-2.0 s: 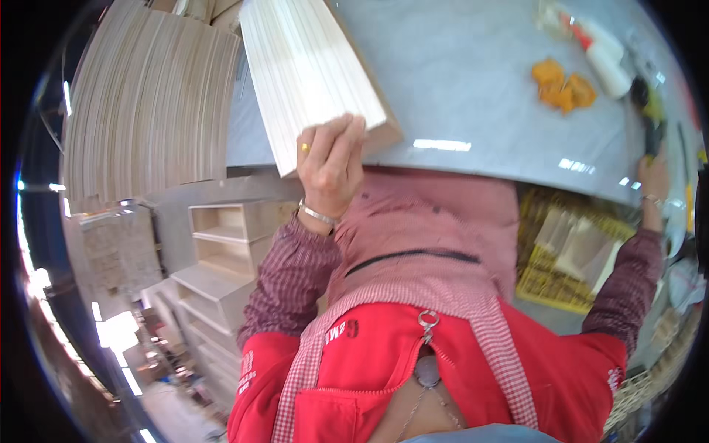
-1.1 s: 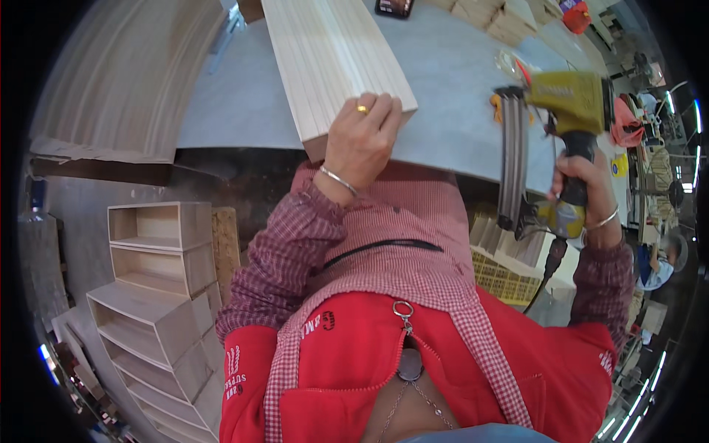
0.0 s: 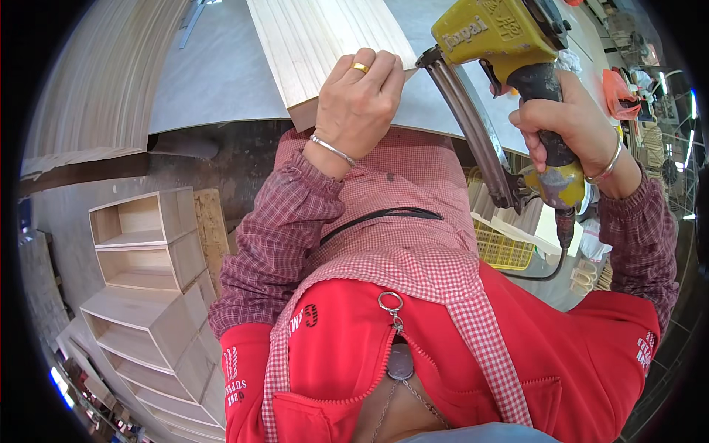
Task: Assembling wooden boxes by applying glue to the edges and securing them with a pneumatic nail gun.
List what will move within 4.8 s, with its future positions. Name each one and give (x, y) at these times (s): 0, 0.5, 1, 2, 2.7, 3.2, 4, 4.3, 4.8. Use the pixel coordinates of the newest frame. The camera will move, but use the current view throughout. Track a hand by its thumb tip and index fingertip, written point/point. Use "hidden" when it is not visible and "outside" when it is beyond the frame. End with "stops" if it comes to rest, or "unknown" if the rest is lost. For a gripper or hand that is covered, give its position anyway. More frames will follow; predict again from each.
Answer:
light wooden box frame: (327, 37) (331, 40) (327, 37) (338, 55) (329, 51) (334, 49) (313, 33) (315, 36) (320, 29)
yellow pneumatic nail gun: (515, 80) (509, 82) (483, 79) (485, 78) (449, 73) (455, 72) (404, 72) (404, 72) (468, 74)
left hand: (388, 77)/(397, 63) (358, 82)/(360, 68) (362, 79)/(364, 67) (313, 92)/(310, 75) (322, 91)/(316, 73) (326, 89)/(320, 69) (321, 91)/(319, 70) (326, 92)/(322, 71) (315, 93)/(315, 67)
right hand: (520, 115)/(511, 101) (514, 118)/(504, 102) (494, 122)/(481, 102) (501, 118)/(488, 95) (473, 127)/(471, 114) (483, 120)/(477, 103) (450, 133)/(456, 117) (451, 131)/(453, 111) (490, 134)/(489, 111)

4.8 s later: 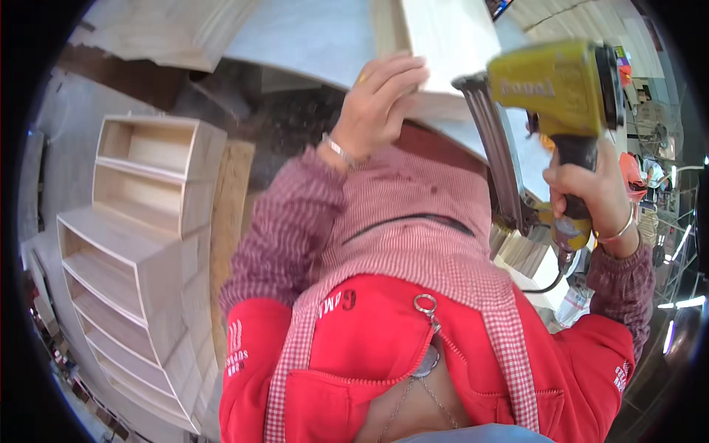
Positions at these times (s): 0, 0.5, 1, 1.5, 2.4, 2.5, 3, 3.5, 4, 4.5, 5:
light wooden box frame: (441, 47) (364, 31) (333, 33) (360, 61) (421, 56) (419, 51) (438, 62) (441, 61) (440, 62) (444, 62) (433, 58)
yellow pneumatic nail gun: (556, 131) (595, 186) (580, 176) (585, 165) (583, 184) stops
left hand: (410, 94)/(426, 74) (262, 109)/(269, 110) (293, 149)/(259, 129) (242, 132)/(237, 118) (359, 44)/(347, 22) (366, 71)/(357, 41) (414, 111)/(399, 68) (416, 102)/(403, 66) stops
right hand: (551, 174)/(550, 159) (578, 196)/(582, 190) (568, 192)/(578, 189) (572, 170)/(585, 163) (477, 130)/(483, 117) (467, 120)/(474, 106) (484, 113)/(485, 103) (489, 106)/(485, 100) (487, 107)/(485, 100) (487, 111)/(489, 103) (483, 108)/(487, 92)

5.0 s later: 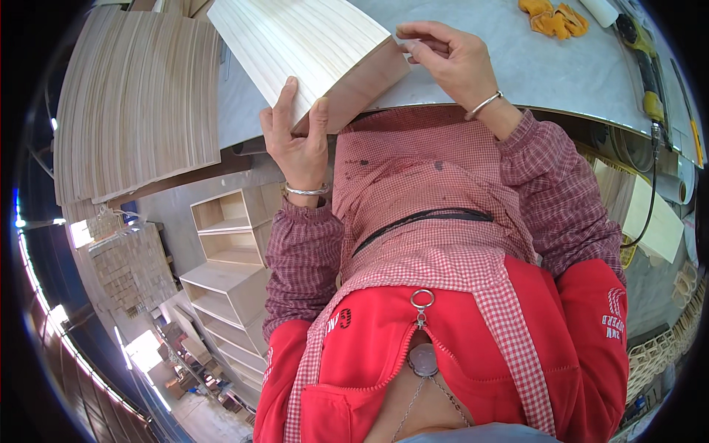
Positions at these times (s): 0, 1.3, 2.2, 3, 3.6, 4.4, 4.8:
light wooden box frame: (308, 53) (296, 40) (302, 31) (298, 56) (311, 62) (309, 57) (304, 61)
yellow pneumatic nail gun: (644, 62) (644, 62) (644, 62) (640, 51) (652, 55) (438, 3) (430, 3)
left hand: (327, 102)/(293, 83) (363, 56)/(359, 36) (363, 56)/(362, 42) (370, 54)/(366, 35) (380, 52)/(372, 34) (384, 54)/(379, 34) (383, 57)/(377, 36)
right hand: (409, 43)/(400, 24) (389, 46)/(369, 35) (399, 51)/(390, 40) (642, 76)/(650, 59) (660, 82)/(659, 74) (483, 53)/(477, 33) (489, 55)/(476, 30)

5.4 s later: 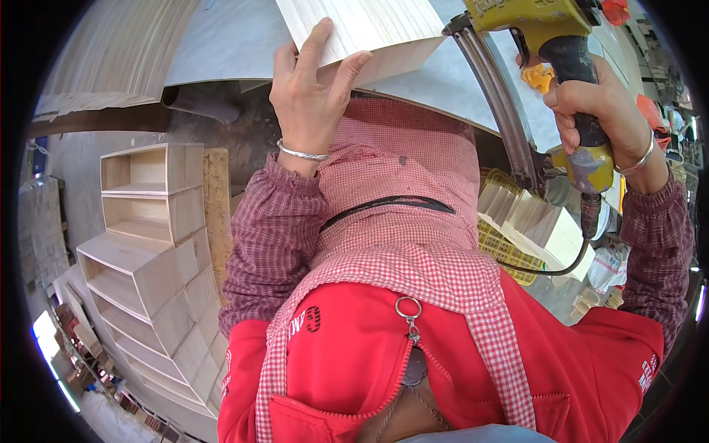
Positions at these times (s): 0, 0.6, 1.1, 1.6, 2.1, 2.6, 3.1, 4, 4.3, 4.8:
light wooden box frame: (366, 28) (368, 28) (363, 24) (363, 23) (364, 20) (368, 31) (367, 31) (358, 23) (361, 16) (353, 12)
yellow pneumatic nail gun: (548, 58) (538, 52) (511, 42) (481, 33) (477, 34) (480, 43) (462, 39) (406, 28) (376, 16) (314, 22)
left hand: (368, 59)/(327, 24) (367, 57)/(331, 24) (366, 55)/(335, 24) (368, 56)/(339, 23) (365, 57)/(339, 25) (328, 67)/(318, 41) (328, 63)/(322, 42) (331, 66)/(323, 42) (311, 60)/(323, 28) (292, 56)/(323, 29)
right hand: (553, 97)/(547, 89) (553, 98)/(536, 78) (532, 101)/(542, 102) (521, 100)/(518, 86) (523, 105)/(505, 76) (526, 101)/(518, 84) (518, 105)/(499, 76) (492, 110)/(474, 81) (477, 97)/(460, 63) (442, 97)/(431, 68)

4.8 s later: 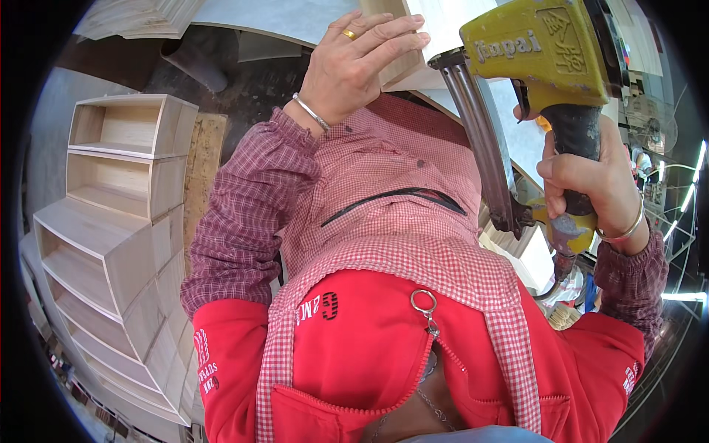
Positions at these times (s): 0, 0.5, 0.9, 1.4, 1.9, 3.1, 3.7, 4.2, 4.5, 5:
light wooden box frame: (434, 27) (429, 29) (436, 18) outside outside (435, 47) stops
yellow pneumatic nail gun: (552, 105) (553, 111) (613, 151) (587, 157) (573, 159) (588, 174) stops
white glue bottle with red nozzle: hidden hidden hidden (565, 119) (565, 119) (551, 122) (604, 136) (531, 9) outside outside
left hand: (369, 46)/(423, 38) (375, 46)/(423, 39) (366, 62)/(418, 46) (383, 38)/(382, 10) outside outside outside outside/(259, 1) outside outside
right hand: (549, 168)/(533, 134) (549, 174)/(534, 134) (593, 178)/(596, 169) (573, 177)/(578, 169) (559, 168)/(574, 169) (550, 131)/(560, 129) (626, 153)/(615, 138) outside outside outside

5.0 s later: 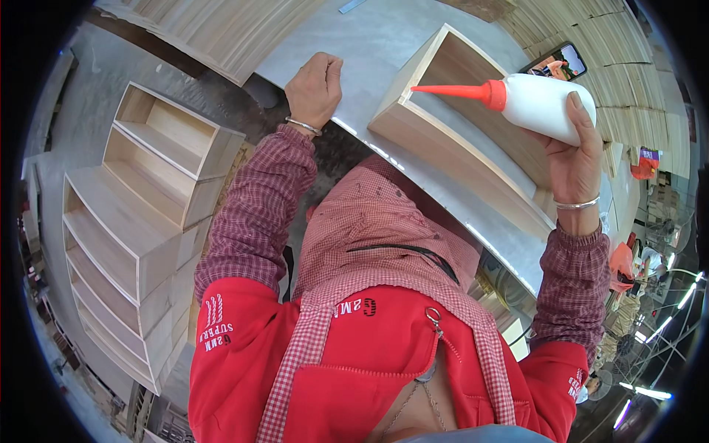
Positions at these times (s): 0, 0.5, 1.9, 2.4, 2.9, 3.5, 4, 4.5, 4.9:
white glue bottle with red nozzle: (541, 106) (549, 83) (592, 158) (598, 189) (603, 226) (600, 243) (587, 270) (580, 284) (562, 194)
left hand: (340, 62)/(334, 66) (337, 66)/(333, 68) (330, 68)/(326, 68) (326, 70)/(321, 67) (318, 76)/(309, 69) (304, 76)/(295, 57) (298, 73)/(292, 61) (323, 70)/(315, 63) (331, 65)/(327, 65)
right hand: (575, 97)/(554, 85) (581, 74)/(561, 66) (618, 162)/(606, 149) (621, 195)/(612, 184) (620, 232)/(614, 223) (616, 251)/(611, 242) (604, 278)/(599, 268) (595, 295)/(591, 281) (594, 205)/(587, 186)

